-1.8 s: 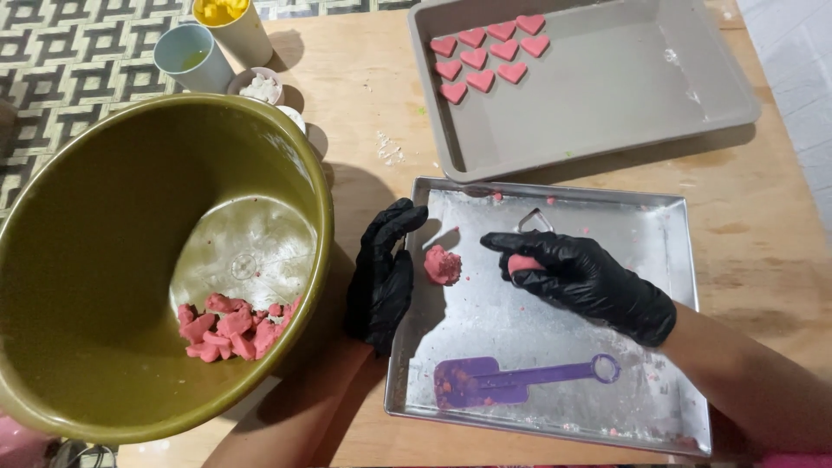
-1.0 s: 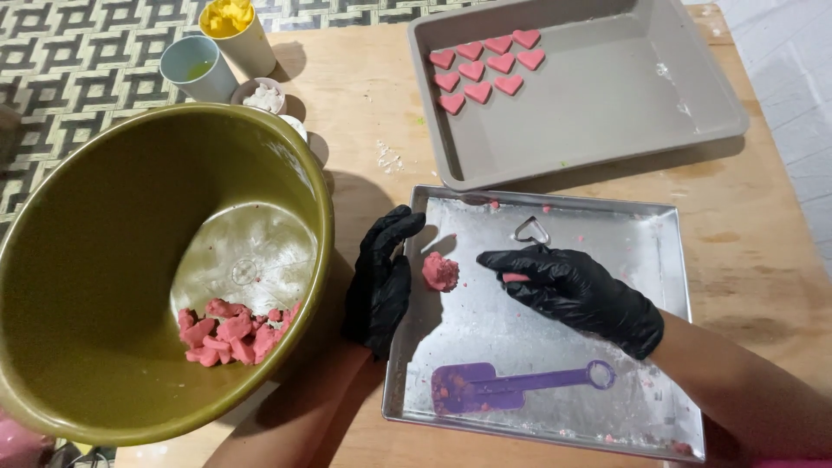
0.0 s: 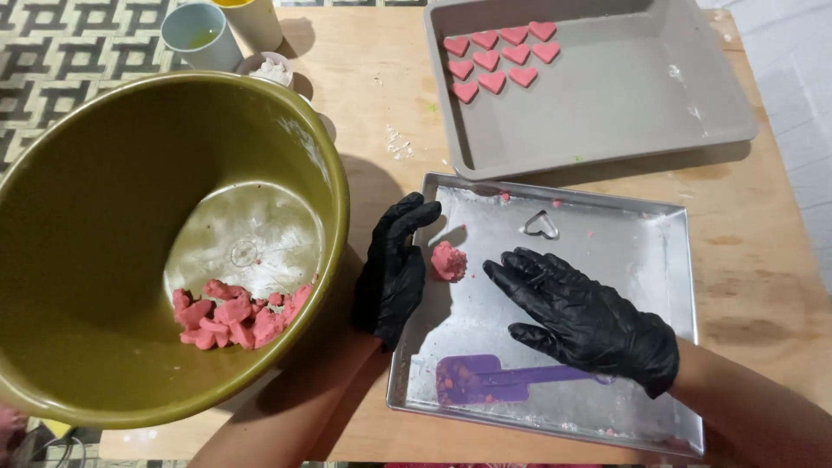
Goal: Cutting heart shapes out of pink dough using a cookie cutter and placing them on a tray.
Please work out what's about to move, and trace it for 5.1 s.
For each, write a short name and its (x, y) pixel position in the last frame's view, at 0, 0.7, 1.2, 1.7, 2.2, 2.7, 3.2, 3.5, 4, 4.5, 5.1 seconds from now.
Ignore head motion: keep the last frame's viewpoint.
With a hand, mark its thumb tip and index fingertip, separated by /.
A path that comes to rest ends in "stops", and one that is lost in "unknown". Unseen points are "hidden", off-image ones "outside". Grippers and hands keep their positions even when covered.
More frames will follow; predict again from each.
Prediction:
smooth pink dough piece: (522, 272) (512, 271) (505, 279) (512, 286) (532, 266) (529, 265) (515, 272) stops
left hand: (417, 245)/(432, 215) (425, 255)/(437, 217) (414, 259)/(434, 218) (453, 287)/(491, 270) (441, 310)/(472, 283) (435, 310)/(455, 273) (419, 274)/(428, 238) (425, 277)/(434, 241) (429, 277)/(439, 242) stops
right hand: (509, 322)/(488, 274) (519, 309)/(505, 258) (530, 332)/(507, 270) (527, 330)/(514, 269) (513, 330)/(492, 284) (528, 324)/(510, 268) (521, 320)/(512, 249) (515, 320)/(509, 248) (516, 325)/(502, 258) (518, 314)/(510, 241) (521, 314)/(512, 239)

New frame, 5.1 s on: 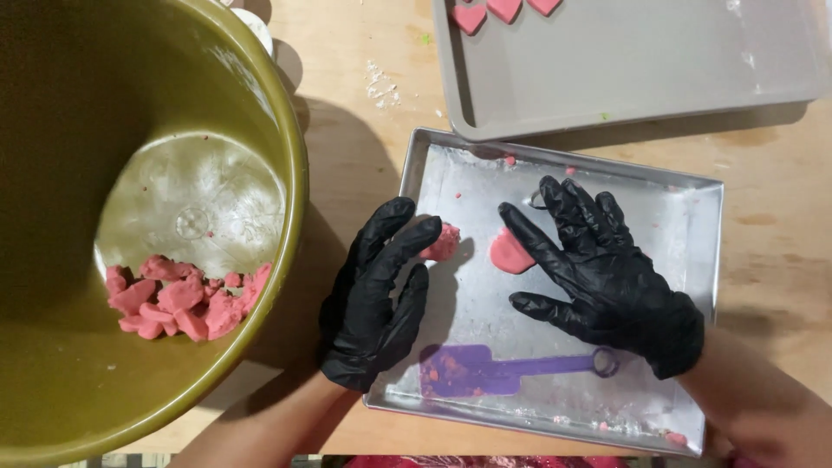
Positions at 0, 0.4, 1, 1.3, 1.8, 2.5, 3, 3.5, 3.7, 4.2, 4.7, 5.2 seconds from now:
right hand: (515, 304)/(512, 217) (507, 313)/(506, 228) (517, 304)/(526, 214) (515, 305)/(520, 217) (518, 308)/(520, 223) (507, 323)/(492, 242) (504, 326)/(490, 247) (507, 317)/(500, 229) (503, 318)/(496, 231) (509, 306)/(505, 223) (513, 293)/(514, 207) (516, 290)/(519, 206)

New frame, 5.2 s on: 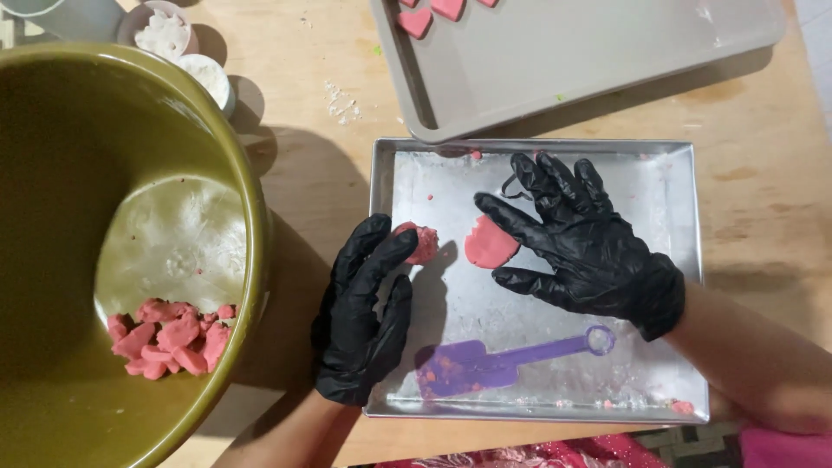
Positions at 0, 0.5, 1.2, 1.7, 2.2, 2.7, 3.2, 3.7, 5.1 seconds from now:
smooth pink dough piece: (493, 241) (486, 248) (475, 258) (477, 252) (479, 248) (476, 247) (478, 252) (483, 255) (485, 246)
left hand: (392, 278)/(404, 241) (402, 266)/(396, 230) (394, 292)/(403, 258) (395, 288)/(406, 255) (393, 288)/(406, 254) (389, 282)/(401, 244) (389, 277)/(400, 239) (391, 278)/(389, 227) (403, 279)/(399, 228)
right hand: (499, 280)/(487, 198) (494, 287)/(476, 215) (487, 301)/(463, 221) (492, 313)/(462, 230) (491, 315)/(460, 237) (486, 323)/(456, 241) (490, 325)/(458, 245) (495, 312)/(468, 232) (513, 291)/(491, 211)

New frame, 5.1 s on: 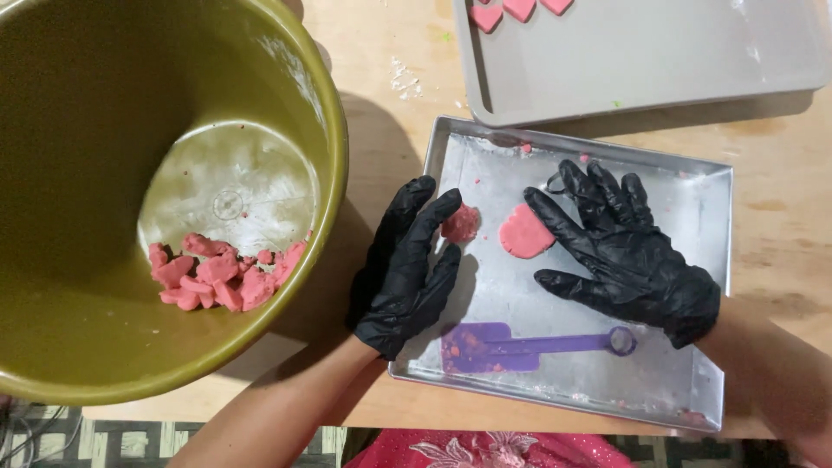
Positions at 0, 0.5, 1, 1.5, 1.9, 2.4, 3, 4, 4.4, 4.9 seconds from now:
right hand: (546, 279)/(538, 198) (546, 274)/(540, 192) (541, 296)/(535, 212) (538, 299)/(529, 215) (530, 304)/(517, 224) (539, 281)/(527, 205) (553, 263)/(559, 177) (542, 274)/(538, 195) (534, 287)/(530, 205) (528, 298)/(518, 217)

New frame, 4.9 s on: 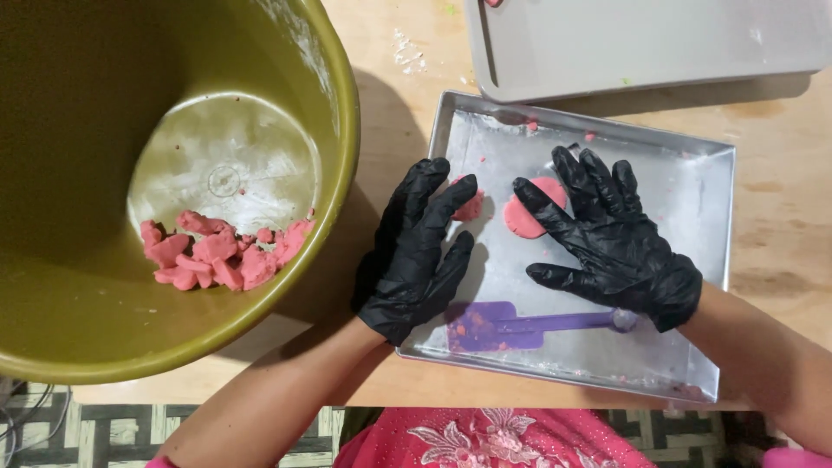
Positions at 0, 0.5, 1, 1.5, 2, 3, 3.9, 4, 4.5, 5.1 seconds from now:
metal heart cookie cutter: (566, 156) (566, 156) (566, 156) (566, 156) (566, 156) (566, 156) (566, 156) (566, 156) (574, 171) (584, 190)
right hand: (535, 275)/(526, 193) (528, 285)/(517, 204) (526, 282)/(514, 205) (528, 273)/(524, 193) (538, 260)/(534, 184) (542, 257)/(544, 176) (591, 174)/(555, 139) (592, 188)/(556, 135) (586, 194)/(556, 154) (579, 215)/(568, 170)

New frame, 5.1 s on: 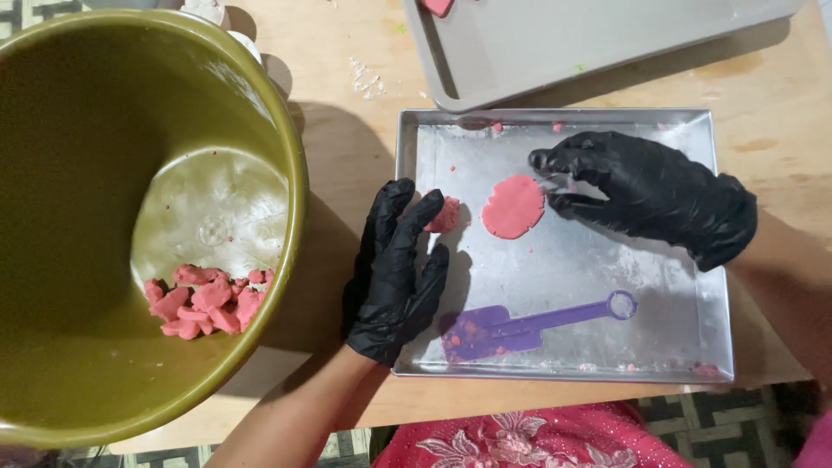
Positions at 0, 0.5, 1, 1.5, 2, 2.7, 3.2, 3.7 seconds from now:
metal heart cookie cutter: (556, 181) (513, 209) stops
purple plastic spatula: (521, 326) (521, 326) (521, 326) (521, 326) (503, 311) (497, 264) (563, 196) (556, 199)
left hand: (431, 249)/(432, 200) (438, 250)/(433, 191) (430, 249)/(431, 199) (428, 249)/(430, 199) (421, 236)/(418, 195) (438, 212)/(427, 154) (424, 209)/(414, 161) (430, 209)/(431, 166)
right hand: (556, 206)/(537, 163) (510, 227)/(510, 204) (527, 222)/(499, 187) (531, 315)/(490, 269) (579, 316)/(514, 310) (561, 275)/(501, 250) (597, 228)/(565, 167) (579, 220)/(549, 166)

